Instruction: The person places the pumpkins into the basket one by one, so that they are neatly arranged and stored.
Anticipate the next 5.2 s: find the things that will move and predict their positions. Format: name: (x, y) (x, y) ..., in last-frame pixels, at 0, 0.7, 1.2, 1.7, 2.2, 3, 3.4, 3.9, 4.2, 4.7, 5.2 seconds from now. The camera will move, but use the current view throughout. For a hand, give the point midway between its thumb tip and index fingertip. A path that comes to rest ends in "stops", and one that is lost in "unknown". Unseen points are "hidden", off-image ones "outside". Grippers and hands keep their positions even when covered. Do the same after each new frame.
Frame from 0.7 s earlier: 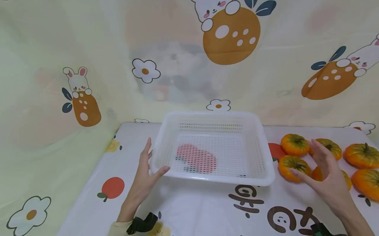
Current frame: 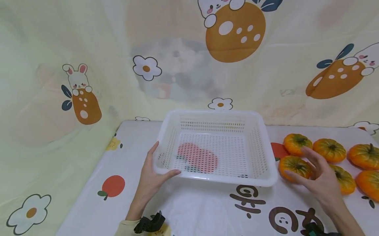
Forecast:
small orange pumpkin: (294, 168) (292, 168) (293, 167) (295, 146) (249, 118) (192, 129) (184, 140) (181, 150) (178, 154) stops
right hand: (298, 155) (289, 161) (291, 159) (291, 138) (247, 116) (193, 131) (185, 141) (183, 152) (181, 156) (181, 160) (182, 160)

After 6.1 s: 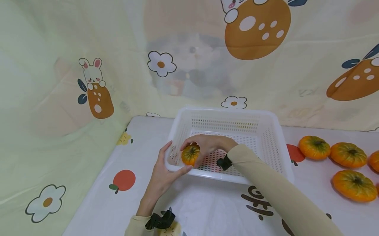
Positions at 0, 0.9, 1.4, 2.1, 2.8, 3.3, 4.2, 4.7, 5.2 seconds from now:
right hand: (193, 158) (217, 138) (270, 124) (322, 117) (317, 134) (314, 137) (310, 142) (309, 141) (308, 139)

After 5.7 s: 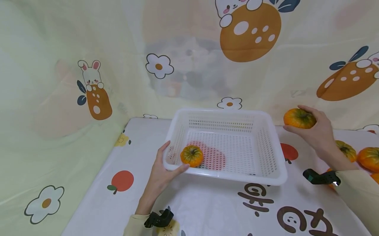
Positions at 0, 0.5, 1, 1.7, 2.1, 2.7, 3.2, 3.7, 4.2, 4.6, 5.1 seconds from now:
small orange pumpkin: (299, 119) (261, 112) (223, 115) (203, 120) (198, 123) (194, 129) (191, 132) (192, 133) (192, 134) stops
right hand: (295, 115) (257, 111) (221, 117) (203, 123) (199, 125) (195, 132) (192, 134) (192, 134) (192, 134) (193, 131) (209, 133)

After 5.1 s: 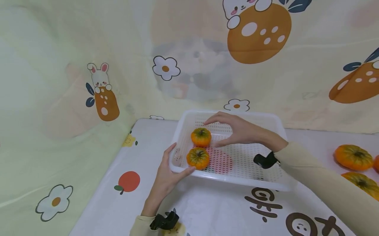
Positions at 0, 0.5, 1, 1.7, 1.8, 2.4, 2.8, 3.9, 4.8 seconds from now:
small orange pumpkin: (361, 184) (361, 184) (361, 184) (361, 184) (361, 184) (357, 188) (357, 187) (343, 171) (277, 140)
right hand: (215, 135) (282, 145) (338, 167) (360, 176) (360, 176) (349, 177) (349, 178) (335, 160) (271, 140)

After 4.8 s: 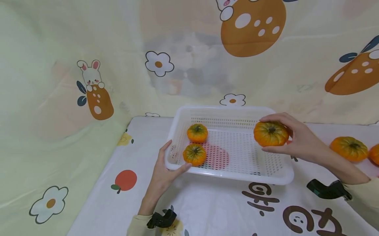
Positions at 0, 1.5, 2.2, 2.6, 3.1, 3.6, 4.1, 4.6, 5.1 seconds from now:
small orange pumpkin: (271, 134) (216, 148) (216, 154) (216, 156) (214, 155) (214, 156) (215, 156) stops
right hand: (267, 134) (217, 151) (218, 158) stops

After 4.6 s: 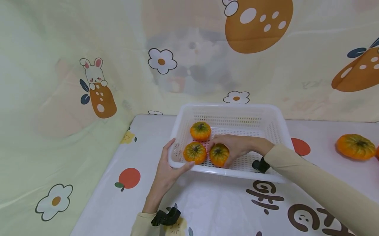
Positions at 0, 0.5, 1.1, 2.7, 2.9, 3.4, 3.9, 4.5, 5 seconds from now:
small orange pumpkin: (356, 146) (356, 146) (356, 146) (356, 146) (356, 146) (353, 147) (351, 145) (350, 144) (326, 119)
right hand: (221, 158) (221, 158) (240, 139) (359, 121) (356, 125) (350, 135) (345, 139) (341, 136) (315, 114)

